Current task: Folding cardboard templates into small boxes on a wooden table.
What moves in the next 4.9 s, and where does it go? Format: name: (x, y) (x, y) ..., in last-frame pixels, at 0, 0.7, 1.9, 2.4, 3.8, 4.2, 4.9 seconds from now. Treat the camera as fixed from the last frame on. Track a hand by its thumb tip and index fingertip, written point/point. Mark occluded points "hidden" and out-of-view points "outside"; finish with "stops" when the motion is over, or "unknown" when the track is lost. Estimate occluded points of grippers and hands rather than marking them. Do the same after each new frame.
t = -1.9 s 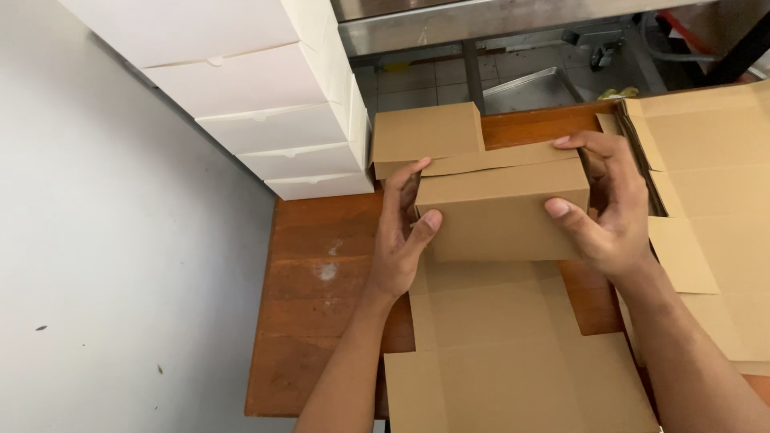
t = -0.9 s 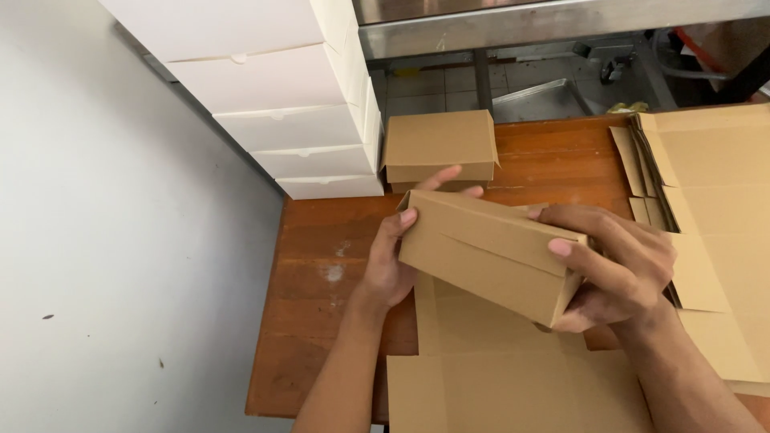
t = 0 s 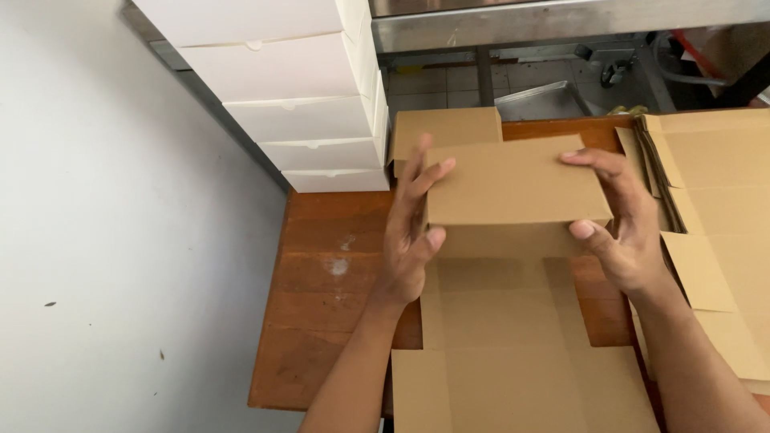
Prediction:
folded brown cardboard box: (515, 198) (538, 189) (529, 179) (472, 112) (454, 111) stops
brown cardboard box template: (508, 349) (508, 349) (508, 349) (508, 349) (508, 349) (511, 361) (532, 354)
left hand: (443, 230)/(450, 168) (484, 219)/(486, 174) (459, 214)/(452, 165) (376, 197)/(401, 197) (430, 219)/(440, 206) (447, 357)/(422, 323) (477, 305)/(432, 309)
right hand: (580, 223)/(570, 161) (511, 244)/(622, 183) (587, 211)/(592, 142) (519, 143)/(532, 85) outside/(682, 420) outside outside

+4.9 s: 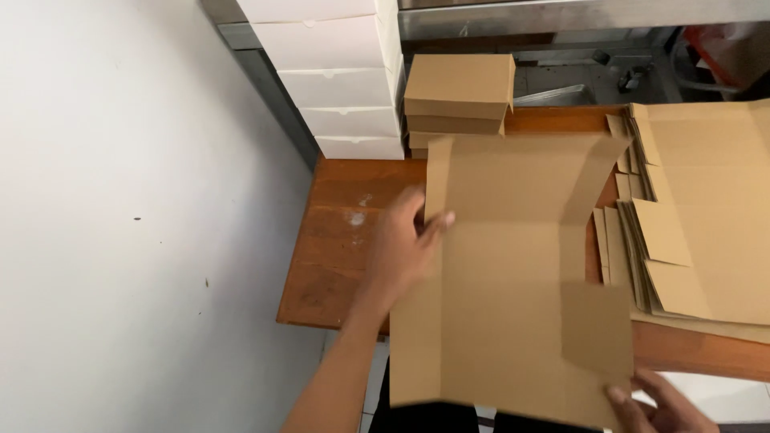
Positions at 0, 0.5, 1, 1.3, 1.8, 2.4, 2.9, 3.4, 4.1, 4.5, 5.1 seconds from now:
brown cardboard box template: (505, 283) (493, 226) (488, 228) (486, 228) (489, 227) (491, 227) (490, 225) (484, 220) (488, 207) (487, 217) (489, 229)
left hand: (454, 213)/(423, 228) (405, 256)/(388, 230) (415, 298)/(424, 252) (465, 309)/(487, 267) (400, 274)/(397, 237) (469, 336)/(462, 274) (445, 346)/(476, 280) (437, 293)/(459, 244) (452, 269)/(446, 255) (464, 317)/(468, 279) (425, 317)/(395, 283)
right hand: (609, 388)/(610, 371) (578, 302)/(588, 279) (551, 307)/(565, 273) (499, 305)/(500, 271) (496, 311)/(499, 269) (476, 332)/(487, 274) (504, 350)/(492, 283) (525, 300)/(500, 270) (518, 266)/(518, 247) (522, 323)/(509, 295) (583, 344)/(625, 331)

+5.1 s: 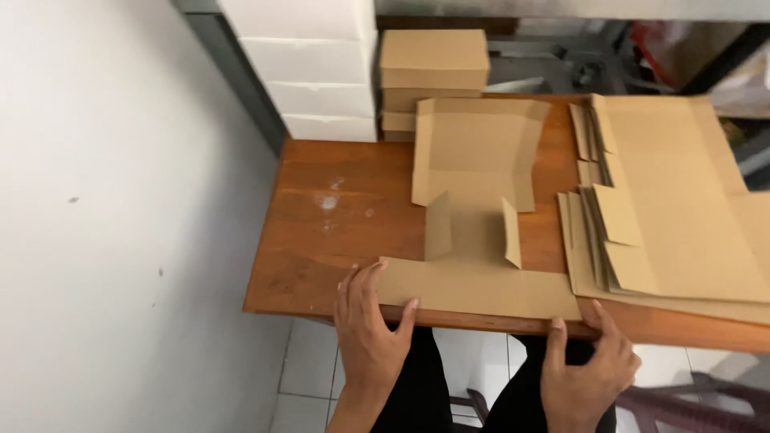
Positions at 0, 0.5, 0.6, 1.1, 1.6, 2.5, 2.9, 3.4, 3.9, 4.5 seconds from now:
left hand: (412, 298)/(382, 264) (455, 333)/(465, 318) (451, 329)/(465, 318) (464, 318)/(470, 298) (419, 326)/(419, 314) (403, 235)/(391, 217) (443, 239)/(410, 206) (455, 233)/(427, 220) (422, 242)/(405, 206) (433, 242)/(405, 195)
right hand: (560, 319)/(599, 305) (492, 323)/(492, 303) (486, 328)/(479, 307) (497, 326)/(521, 294) (545, 329)/(575, 310) (519, 299)/(559, 238) (534, 265)/(549, 243) (531, 252)/(546, 286) (527, 235)/(538, 281) (528, 261)/(533, 252)

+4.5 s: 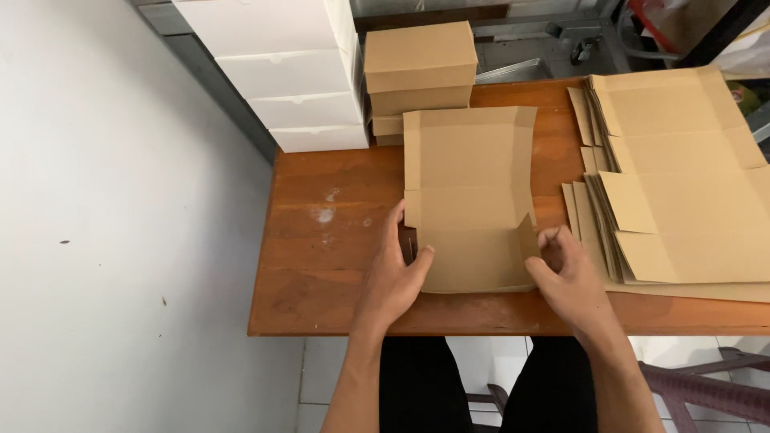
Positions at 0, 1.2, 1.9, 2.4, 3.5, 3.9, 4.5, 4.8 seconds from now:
brown cardboard box template: (469, 210) (476, 213) (483, 227) (499, 274) (481, 257) (469, 259) stops
left hand: (431, 255)/(400, 205) (421, 262)/(418, 188) (419, 270)/(438, 222) (439, 254)/(434, 226) (414, 214)/(415, 233) (410, 219)/(389, 194) (448, 379)/(430, 323) (439, 381)/(436, 324)
right hand: (535, 260)/(541, 251) (540, 264)/(531, 218) (537, 280)/(527, 236) (540, 273)/(549, 219) (546, 270)/(571, 227) (566, 315)/(582, 282) (518, 348)/(510, 358) (498, 358)/(502, 301)

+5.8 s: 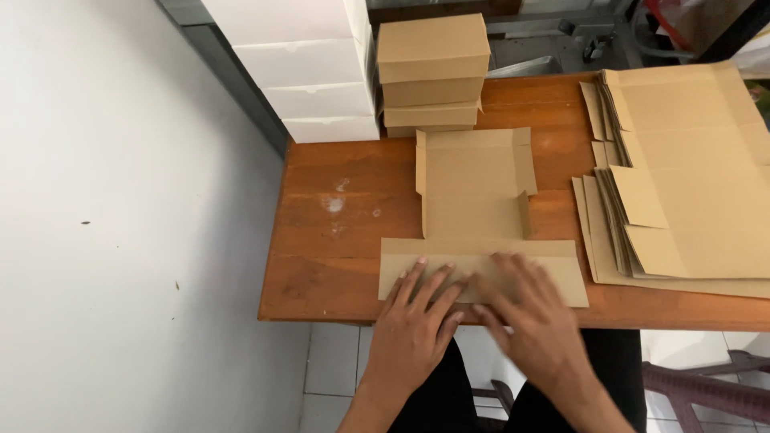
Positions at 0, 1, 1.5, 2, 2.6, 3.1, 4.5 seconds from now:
left hand: (461, 312)/(462, 283) (458, 297)/(467, 263) (477, 362)/(461, 351) (427, 303)/(406, 266) (473, 310)/(473, 267) (417, 299)/(424, 247) (439, 246)/(436, 218)
right hand: (475, 311)/(471, 281) (518, 314)/(539, 273) (511, 365)/(523, 351) (541, 305)/(574, 268) (487, 315)/(488, 290) (543, 284)/(536, 253) (510, 239)/(515, 211)

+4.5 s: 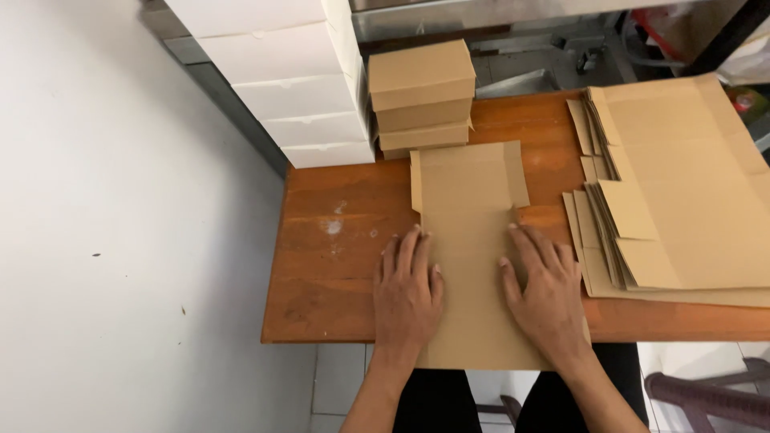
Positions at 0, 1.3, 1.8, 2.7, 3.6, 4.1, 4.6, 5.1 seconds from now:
brown cardboard box template: (472, 256) (467, 297) (464, 295) stops
left hand: (433, 267)/(429, 239) (416, 266)/(422, 238) (433, 239)/(427, 220) (404, 231)/(388, 191) (404, 207)/(406, 183) (411, 200)/(402, 188) (405, 200)/(404, 199) (422, 217)/(422, 205)
right hand: (503, 258)/(506, 230) (512, 263)/(497, 220) (481, 233)/(478, 217) (498, 230)/(495, 212) (477, 209)/(474, 183) (495, 191)/(499, 178) (501, 191)/(489, 186) (471, 205)/(472, 205)

